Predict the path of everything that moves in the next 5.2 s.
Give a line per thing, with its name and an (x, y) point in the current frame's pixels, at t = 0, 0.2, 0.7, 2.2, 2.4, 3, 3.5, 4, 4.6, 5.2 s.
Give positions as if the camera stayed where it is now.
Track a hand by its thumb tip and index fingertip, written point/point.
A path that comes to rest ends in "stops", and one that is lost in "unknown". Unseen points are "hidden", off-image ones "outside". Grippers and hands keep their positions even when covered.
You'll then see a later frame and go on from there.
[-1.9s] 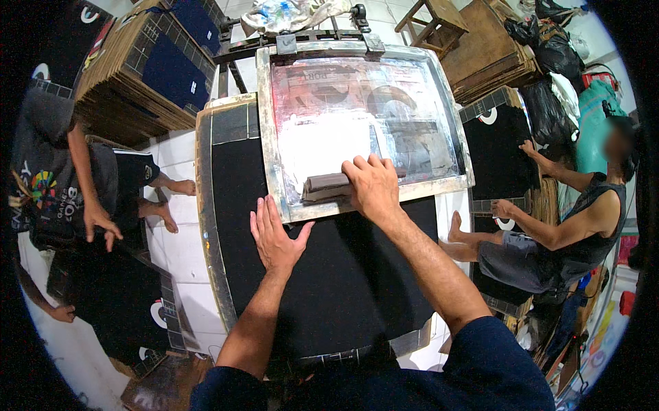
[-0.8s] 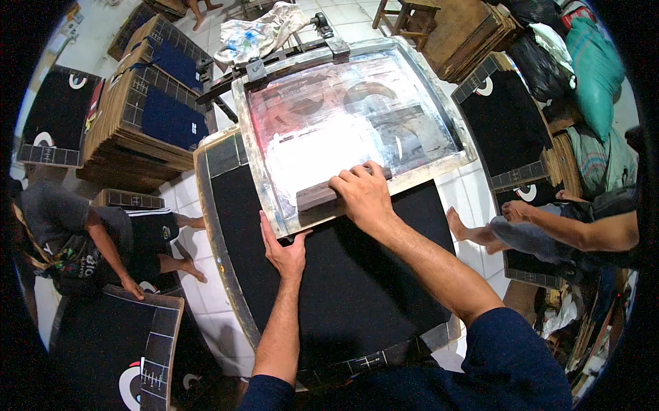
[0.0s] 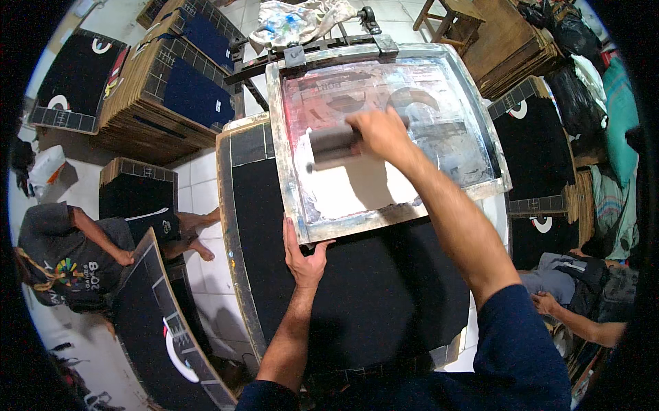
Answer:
dark wooden squeegee: (355, 139) (351, 123) (377, 212) outside outside outside outside outside hidden hidden
wooden screen printing frame: (383, 139) (384, 136) (400, 137) (428, 15) (417, 4) (415, 5) outside outside outside outside
board with black printed shirt: (165, 339) (165, 339) (165, 339) (216, 267) (239, 260) (374, 260) (351, 266) (352, 259) stops
left hand: (328, 238)/(287, 219) (328, 238)/(288, 218) (317, 233)/(277, 210) (163, 310)/(153, 310) (161, 308)/(150, 308) (262, 343)/(269, 354) (266, 355)/(254, 354) (273, 353)/(257, 352) (270, 349)/(249, 345) (273, 281)/(238, 261)
right hand: (358, 151)/(350, 128) (355, 134)/(346, 115) (375, 218)/(375, 198) outside outside outside outside unknown

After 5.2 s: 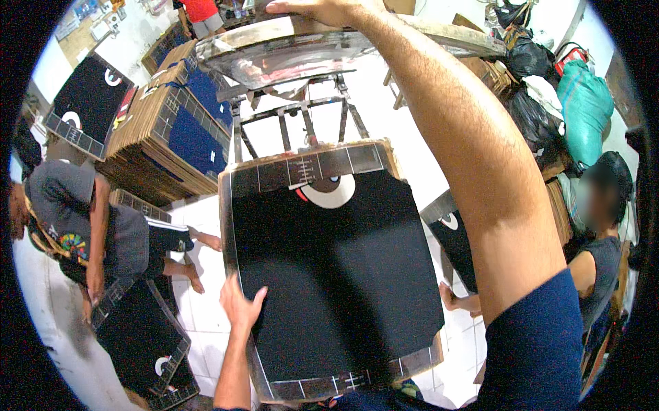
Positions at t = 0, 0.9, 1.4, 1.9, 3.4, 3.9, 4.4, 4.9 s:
dark wooden squeegee: hidden hidden (296, 19) (339, 212) (329, 206) (338, 179) (335, 200) (335, 200)
wooden screen printing frame: (329, 53) (308, 39) (345, 63) (351, 168) (351, 174) stops
board with black printed shirt: (332, 269) (330, 254) (327, 272) stops
left hand: (265, 291)/(235, 273) (335, 176)/(311, 157) (268, 150)/(264, 150) (275, 246)/(293, 244) (309, 258)/(273, 236) (304, 258)/(270, 236) (311, 256)/(275, 235) (316, 257)/(278, 235)
right hand: (275, 8)/(320, 0) outside (268, 37)/(308, 17) (330, 216)/(338, 206) (325, 204)/(323, 202) (337, 173)/(335, 169) (335, 199)/(332, 192) (343, 191)/(335, 191)

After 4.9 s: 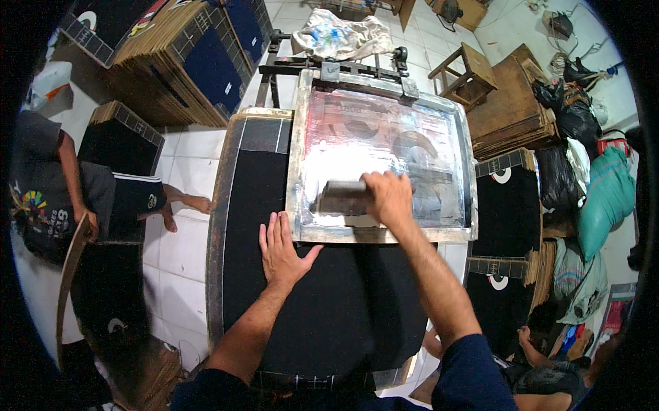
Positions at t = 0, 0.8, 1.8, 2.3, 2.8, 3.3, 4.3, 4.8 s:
dark wooden squeegee: (360, 193) (362, 152) (361, 220) (363, 217) (361, 214) (364, 196) (366, 220) (417, 135)
wooden screen printing frame: (381, 159) (381, 159) (381, 159) (381, 165) (384, 165) (383, 163) (382, 160) (411, 118)
left hand: (317, 247)/(282, 212) (315, 247)/(280, 213) (315, 245)/(276, 208) (311, 241)/(280, 210) (314, 241)/(290, 216) (320, 240)/(296, 216) (316, 238)/(293, 213) (333, 162)/(227, 121)
right hand: (373, 187)/(364, 183) (365, 155)/(361, 147) (365, 223)/(361, 215) (368, 221)/(364, 213) (373, 216)/(369, 205) (378, 194)/(372, 186) (374, 227)/(368, 215) (392, 140)/(429, 109)

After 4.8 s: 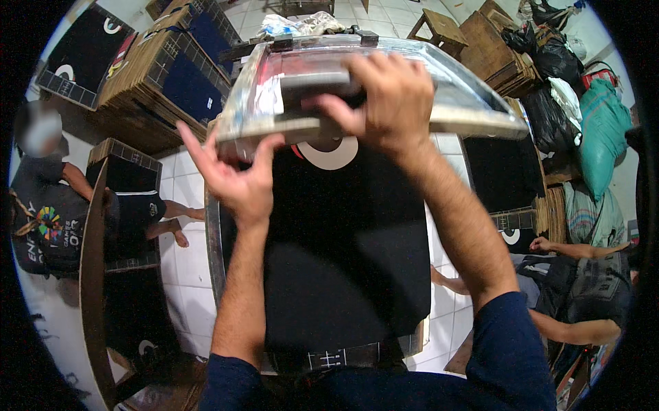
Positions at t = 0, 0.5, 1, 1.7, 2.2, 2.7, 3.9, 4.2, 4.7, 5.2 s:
dark wooden squeegee: (345, 95) outside outside hidden hidden hidden hidden (332, 18) (339, 189) (329, 133)
wooden screen printing frame: (366, 87) (380, 27) (393, 39) outside (320, 20) (353, 29) (329, 1) (378, 72) (356, 144) (348, 141)
board with black printed shirt: (95, 283) (95, 283) (95, 283) (235, 267) (303, 250) (320, 267) (321, 248) (317, 252) stops
left hand: (275, 139)/(183, 128) (294, 326)/(196, 305) (136, 306)/(111, 290) (129, 284)/(122, 284) (190, 320)/(198, 333) (242, 353)/(222, 348) (246, 341)/(220, 334) (238, 248)/(212, 220) (280, 221)/(250, 218) (301, 231)/(261, 205)
right hand: (322, 105)/(350, 68) outside (321, 5)/outside outside outside outside outside (299, 36)/(358, 11) (337, 190)/(341, 179) (332, 140)/(327, 130)

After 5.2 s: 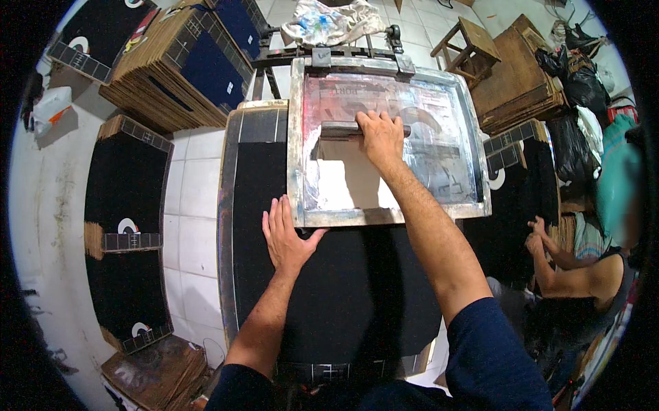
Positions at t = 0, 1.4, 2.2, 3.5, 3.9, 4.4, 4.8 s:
dark wooden squeegee: (364, 130) (363, 198) (372, 176) (382, 177) outside outside (405, 35)
wooden screen printing frame: (383, 142) (383, 142) (384, 137) (388, 125) (422, 14) (439, 25) (443, 15)
left hand: (322, 229)/(284, 197) (326, 229)/(282, 194) (322, 223)/(288, 196) (323, 201)/(274, 171) (227, 164)/(169, 131) (231, 345)/(221, 342) (242, 332)/(228, 329)
right hand: (365, 138)/(362, 127) (372, 200)/(369, 191) (374, 181)/(373, 166) (377, 189)/(390, 164) outside outside outside

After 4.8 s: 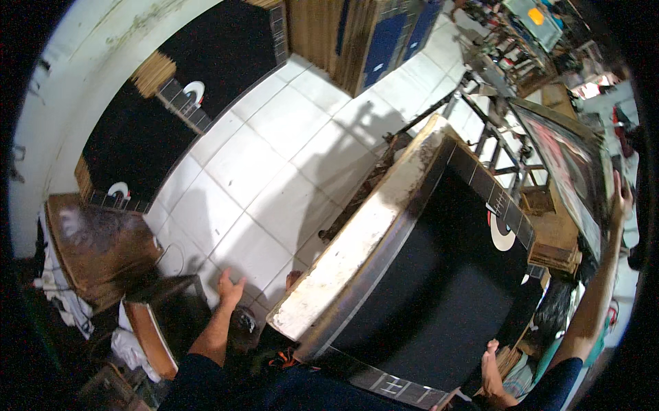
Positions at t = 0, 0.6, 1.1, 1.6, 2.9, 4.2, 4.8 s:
dark wooden squeegee: (575, 200) (553, 216) (480, 257) stops
wooden screen printing frame: (566, 175) (545, 212) (504, 228) (489, 222) (491, 221) (461, 227) (462, 243)
left hand: (243, 280)/(227, 267) (519, 212)/(504, 201) (402, 204)/(400, 215) (395, 205)/(396, 214) (397, 217)/(403, 220) (392, 253)/(389, 230) (412, 261)/(395, 237)
right hand: (612, 200)/(615, 188) (547, 217)/(564, 217) (483, 280)/(491, 278) (407, 316)/(393, 312) (459, 294)/(453, 299) (383, 267)/(387, 260) (397, 251)/(403, 242)

